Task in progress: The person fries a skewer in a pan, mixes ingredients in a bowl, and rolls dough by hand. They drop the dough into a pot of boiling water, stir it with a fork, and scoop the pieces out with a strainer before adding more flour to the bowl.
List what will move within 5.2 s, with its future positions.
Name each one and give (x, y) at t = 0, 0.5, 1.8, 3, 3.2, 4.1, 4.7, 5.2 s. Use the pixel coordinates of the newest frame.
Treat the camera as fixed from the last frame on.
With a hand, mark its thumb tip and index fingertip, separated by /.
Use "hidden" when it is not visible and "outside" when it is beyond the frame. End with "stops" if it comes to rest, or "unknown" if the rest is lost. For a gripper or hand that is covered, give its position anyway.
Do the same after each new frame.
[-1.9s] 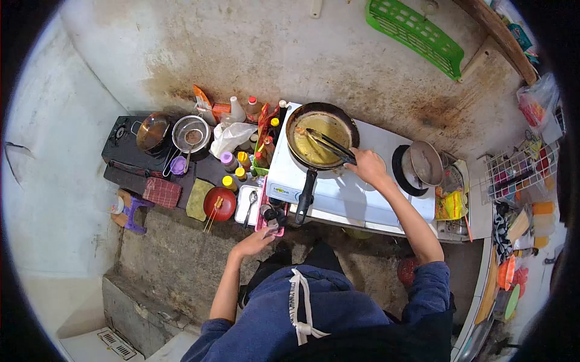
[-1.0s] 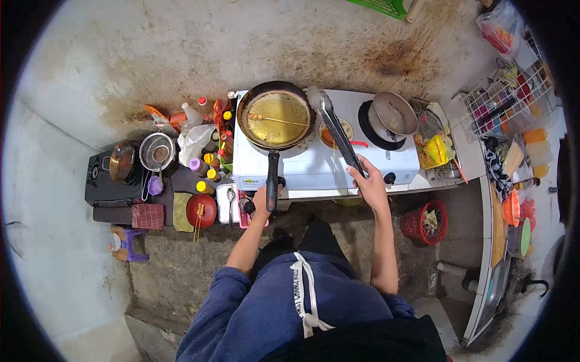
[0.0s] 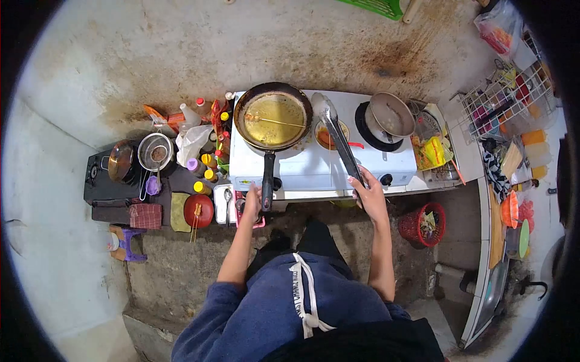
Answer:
metal tongs with black handles: (339, 139) (344, 142) (341, 146) (337, 154) (344, 157) (452, 174) stops
left hand: (259, 182)/(265, 188) (270, 182)/(268, 190) (270, 183)/(269, 189) (218, 183)/(246, 167) (263, 176)/(286, 164) (451, 225)/(451, 221) (478, 168)/(475, 168) (522, 199)/(519, 200)
right hand: (350, 179)/(354, 167) (356, 183)/(359, 172) (351, 189)/(356, 177) (345, 194)/(350, 181) (355, 197)/(358, 184) (451, 190)/(461, 188) (483, 174)/(486, 172) (525, 197)/(529, 198)

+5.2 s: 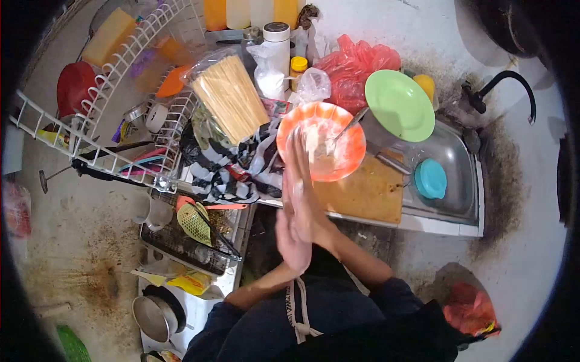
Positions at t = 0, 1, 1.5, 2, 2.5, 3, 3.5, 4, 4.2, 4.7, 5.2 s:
left hand: (276, 208)/(286, 177) (361, 145)/(379, 129) (402, 175)/(395, 138) (389, 147)/(395, 142) (397, 147)/(406, 127) (361, 121)/(365, 109) (362, 158)/(375, 138) (337, 200)/(342, 190) (322, 183)/(314, 161) (321, 181)/(307, 159) (321, 182)/(303, 154)
right hand: (277, 187)/(296, 140) (373, 160)/(388, 127) (423, 140)/(424, 122) (401, 145)/(424, 122) (403, 146)/(421, 124) (351, 146)/(375, 114) (346, 204)/(345, 150) (339, 149)/(335, 146) (328, 154)/(323, 151) (325, 158)/(323, 156) (331, 152)/(331, 151)

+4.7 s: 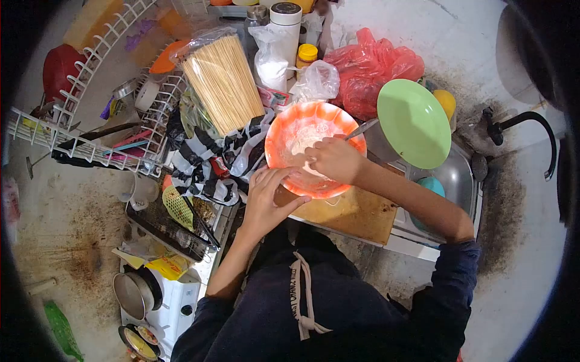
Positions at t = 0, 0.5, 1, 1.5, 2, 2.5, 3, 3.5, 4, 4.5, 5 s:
small piece of dough: hidden hidden hidden hidden hidden (304, 170) (274, 199) (273, 191) (289, 204) (309, 219) (332, 236)
metal spoon: (349, 136) (336, 133) (337, 135) (340, 136) (320, 112) stops
left hand: (307, 198)/(294, 172) (307, 200)/(291, 166) (305, 201)/(294, 165) (306, 201)/(292, 165) (307, 202)/(294, 168) (263, 151)/(276, 120) (239, 152)/(282, 118) (247, 152)/(272, 122) (276, 169)/(306, 142) (286, 173)/(312, 129) (301, 220)/(312, 156)
right hand: (319, 167)/(317, 163) (326, 162)/(326, 160) (328, 166)/(328, 164) (323, 169)/(326, 167) (338, 152)/(341, 151) (322, 174)/(313, 161) (293, 207)/(292, 199) (296, 216)/(286, 177) (285, 195)/(301, 123) (313, 251)/(326, 158) (317, 228)/(333, 150)

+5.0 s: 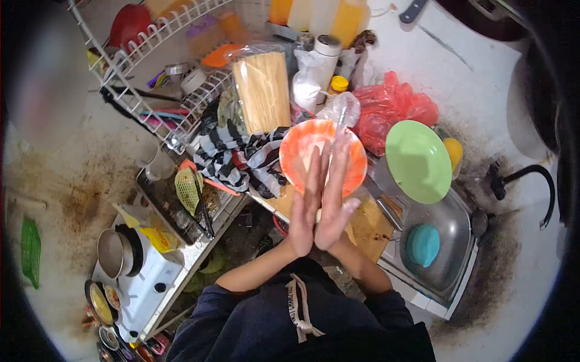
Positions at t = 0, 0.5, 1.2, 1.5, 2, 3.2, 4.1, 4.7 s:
small piece of dough: (319, 215) hidden hidden hidden (69, 292) (72, 290) (70, 281) (89, 260)
left hand: (297, 192)/(319, 153) (127, 254)/(138, 205) (72, 312)/(65, 286) (66, 298)/(62, 276) (59, 291)/(55, 266) (59, 293)/(52, 269) (64, 304)/(57, 283) (78, 324)/(74, 313)
right hand: (308, 199)/(335, 147) (171, 303)/(142, 252) (87, 327)/(68, 301) (70, 316)/(57, 295) (63, 294)/(51, 273) (77, 288)/(71, 284) (72, 280)/(67, 275) (91, 257)/(89, 257)

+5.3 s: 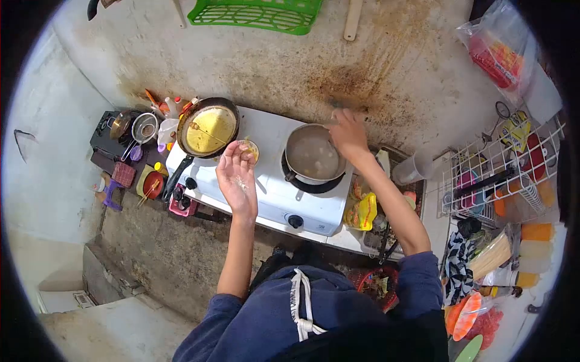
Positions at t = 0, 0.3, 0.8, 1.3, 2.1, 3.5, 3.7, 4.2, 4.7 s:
metal tongs with black handles: (387, 243) (387, 243) (387, 243) (387, 243) (399, 233) (198, 129) (198, 125) (194, 131) (193, 160)
bamboo skewer with food: (208, 133) (208, 133) hidden hidden hidden (182, 135) (185, 132) (175, 125) (177, 152)
left hand: (221, 158)/(235, 142) (290, 176)/(309, 149) (380, 268)/(391, 253) (425, 312)/(426, 305) (354, 293)/(359, 285) (138, 216)/(145, 211) (135, 205)/(141, 200) (130, 189)/(138, 184) (137, 192)/(147, 189)
right hand: (333, 132)/(331, 125) (335, 195)/(347, 154) (397, 270)/(410, 247) (440, 319)/(453, 298) (381, 241)/(406, 236) (205, 141)/(212, 132) (202, 134)/(211, 130) (193, 142)/(198, 150) (179, 183)/(191, 179)

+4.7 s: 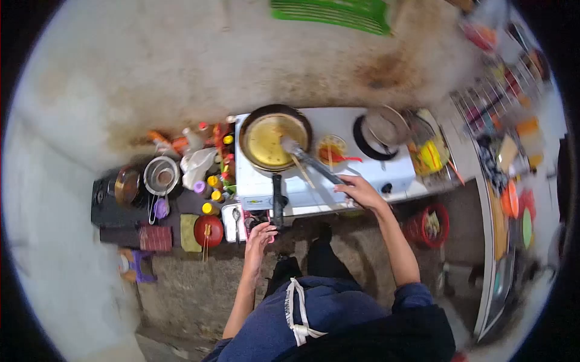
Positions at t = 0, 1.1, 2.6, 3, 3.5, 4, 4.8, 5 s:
metal tongs with black handles: (317, 166) (462, 189) (407, 177) (368, 166) (349, 168) (310, 148) (303, 156) (301, 156)
bamboo skewer with food: (298, 163) (453, 180) (441, 166) (441, 166) hidden hidden hidden hidden
bamboo skewer with food: (330, 160) (330, 160) (330, 160) (330, 160) (330, 166) (294, 154) (281, 156) (279, 153)
left hand: (264, 233)/(269, 224) (448, 228)/(446, 228) (410, 240)/(408, 233) (351, 256)/(351, 246) (287, 251)/(290, 241) (268, 224)/(270, 216) (243, 213)/(247, 207) (242, 212)/(247, 205)
right hand: (335, 188)/(334, 182) (464, 202)/(462, 201) (425, 203)/(417, 192) (381, 182)/(379, 179) (356, 184)/(362, 182) (329, 164)/(333, 155) (321, 168)/(326, 154) (320, 169)/(326, 155)

